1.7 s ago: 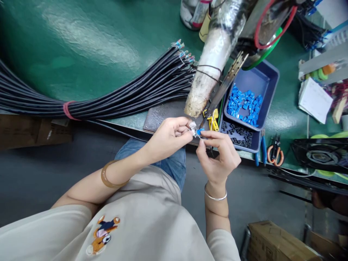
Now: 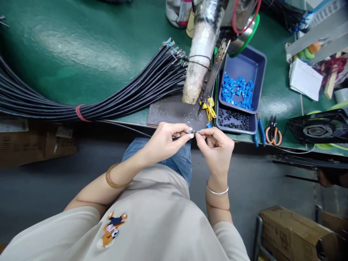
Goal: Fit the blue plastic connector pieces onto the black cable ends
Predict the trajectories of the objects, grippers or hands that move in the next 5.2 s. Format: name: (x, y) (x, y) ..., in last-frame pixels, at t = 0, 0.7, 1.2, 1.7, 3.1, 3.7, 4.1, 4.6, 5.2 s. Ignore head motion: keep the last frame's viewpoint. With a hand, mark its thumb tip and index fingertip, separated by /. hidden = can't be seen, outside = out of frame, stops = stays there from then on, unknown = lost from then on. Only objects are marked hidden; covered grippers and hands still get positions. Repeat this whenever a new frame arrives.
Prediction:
black cable with blue connector: (184, 133) (184, 131) (183, 130) (183, 130) (188, 115) stops
thin silver solder wire: (209, 116) (208, 113) (204, 115) (203, 115) hidden hidden hidden (207, 106) hidden
left hand: (193, 136)/(189, 142) (192, 131)/(188, 139) (191, 131)/(189, 137) (191, 130)/(188, 137) (195, 118)/(193, 119) (194, 117)/(193, 122) (195, 118)/(189, 124) (195, 119)/(191, 125) (196, 118)/(193, 125)
right hand: (197, 134)/(196, 135) (200, 131)/(202, 121) (195, 130)/(195, 131) (194, 130)/(194, 130) (202, 125)/(204, 126) (202, 124)/(203, 123) (202, 125)/(203, 124) (200, 127)/(202, 128) (201, 124)/(201, 123)

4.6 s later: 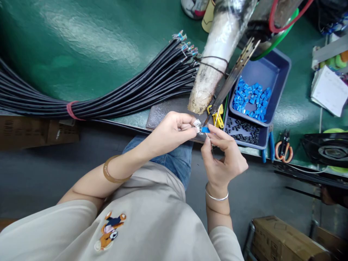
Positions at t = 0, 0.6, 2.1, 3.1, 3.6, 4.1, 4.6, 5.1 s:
black cable with blue connector: (190, 128) (191, 128) (182, 168) stops
black cable with stripped end: hidden hidden (174, 128) (180, 147) (181, 141) (174, 166) (178, 160) (183, 138)
thin silver solder wire: (216, 118) hidden hidden (248, 83) (250, 83) (248, 88) (249, 124) (227, 119)
left hand: (199, 131)/(194, 137) (201, 129)/(197, 138) (184, 129)/(185, 129) (196, 154)/(192, 155) (197, 144)/(195, 144) (178, 184)/(170, 187) (192, 170)/(184, 170) (201, 143)/(193, 145)
right hand: (205, 140)/(206, 142) (206, 137)/(206, 137) (266, 186)/(250, 185) (253, 131)/(251, 131) (252, 129)/(251, 131) (261, 132)/(260, 131) (273, 146)/(278, 141) (206, 144)/(204, 142)

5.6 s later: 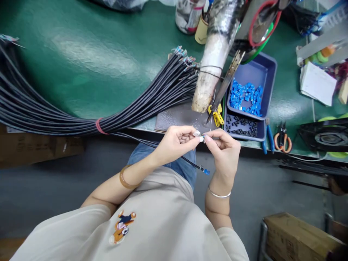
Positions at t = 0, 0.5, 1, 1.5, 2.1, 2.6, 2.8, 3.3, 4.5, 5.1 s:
black cable with stripped end: (189, 136) (192, 139) (192, 140) (191, 135) (195, 139) (194, 140) (194, 141) (194, 140) (191, 144) (195, 139)
thin silver solder wire: (222, 118) (217, 121) (213, 123) (214, 124) (214, 124) (214, 125) (216, 126) (220, 127) (215, 125) (224, 127)
left hand: (204, 143)/(199, 143) (203, 139)/(196, 149) (208, 145)/(198, 149) (203, 137)/(199, 136) (206, 142)/(198, 146) (206, 147)/(198, 147) (205, 149)/(199, 149) (202, 146)/(200, 147) (204, 144)/(202, 145) (207, 143)/(202, 145)
right hand: (205, 137)/(204, 137) (204, 138)/(204, 138) (206, 140)/(206, 142) (208, 140)/(208, 138) (206, 143)/(205, 141) (206, 144)/(204, 142) (206, 146)/(203, 145) (216, 142)/(215, 142) (208, 141)/(208, 145) (212, 146)/(208, 140)

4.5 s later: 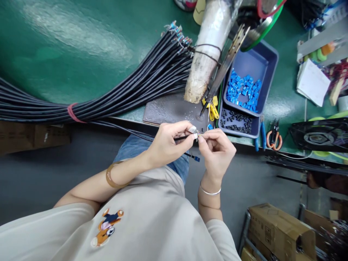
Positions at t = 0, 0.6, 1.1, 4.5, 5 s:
black cable with stripped end: (181, 138) (186, 133) (186, 132) hidden (182, 156)
thin silver solder wire: (209, 118) (218, 121) (215, 120) hidden (224, 122)
right hand: (200, 136)/(200, 140) (204, 142)/(199, 135) (203, 134)/(202, 132) unknown

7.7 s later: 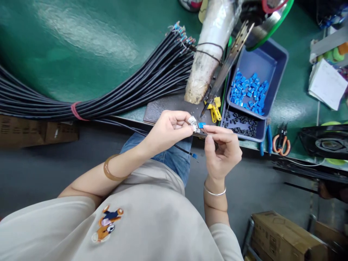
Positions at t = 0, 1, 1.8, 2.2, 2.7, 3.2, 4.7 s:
black cable with stripped end: (186, 125) (190, 116) (189, 117) (189, 117) (189, 117) (190, 116) (187, 120)
small blue plastic connector: (201, 125) (206, 116) stops
left hand: (195, 130)/(192, 133) (197, 121)/(196, 122) (198, 121)/(193, 123) (197, 121)/(193, 123) (197, 121)/(192, 123) (197, 122)/(191, 122) (199, 124)/(193, 125)
right hand: (207, 137)/(208, 139) (205, 129)/(205, 133) (205, 129)/(205, 133) (204, 129)/(205, 132) (205, 127)/(204, 129) (206, 128)/(206, 132) (204, 126)/(204, 128)

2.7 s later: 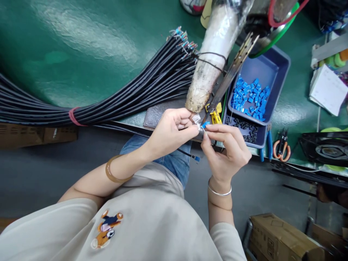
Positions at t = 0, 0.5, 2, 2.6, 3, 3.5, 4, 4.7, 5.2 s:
black cable with stripped end: (190, 125) (191, 124) (188, 128) (191, 149) (171, 159) (160, 119) (133, 52) (143, 74) (187, 173)
small blue plastic connector: (206, 125) (206, 124) (206, 126) (209, 150) (209, 173) (190, 65) outside outside (205, 187)
bundle of black cables with red band: (95, 115) (95, 115) (95, 115) (95, 115) (95, 115) (92, 120) (82, 112) (61, 111) (13, 106)
thin silver solder wire: (232, 114) (232, 114) (231, 112) (235, 127) (217, 133) hidden hidden hidden hidden
left hand: (198, 129)/(193, 131) (198, 130)/(192, 130) (200, 132)/(194, 132) (196, 151)/(198, 153) (188, 171)/(190, 168) (112, 134)/(99, 103) (59, 110)/(60, 107) (55, 116)/(56, 101) (121, 149)/(131, 129)
right hand: (206, 135)/(205, 138) (207, 135)/(207, 141) (205, 134)/(205, 137) (240, 146)/(243, 151) (219, 179)/(227, 172) (99, 105)/(98, 101) (101, 85)/(112, 104) (96, 88)/(107, 100) (166, 173)/(162, 173)

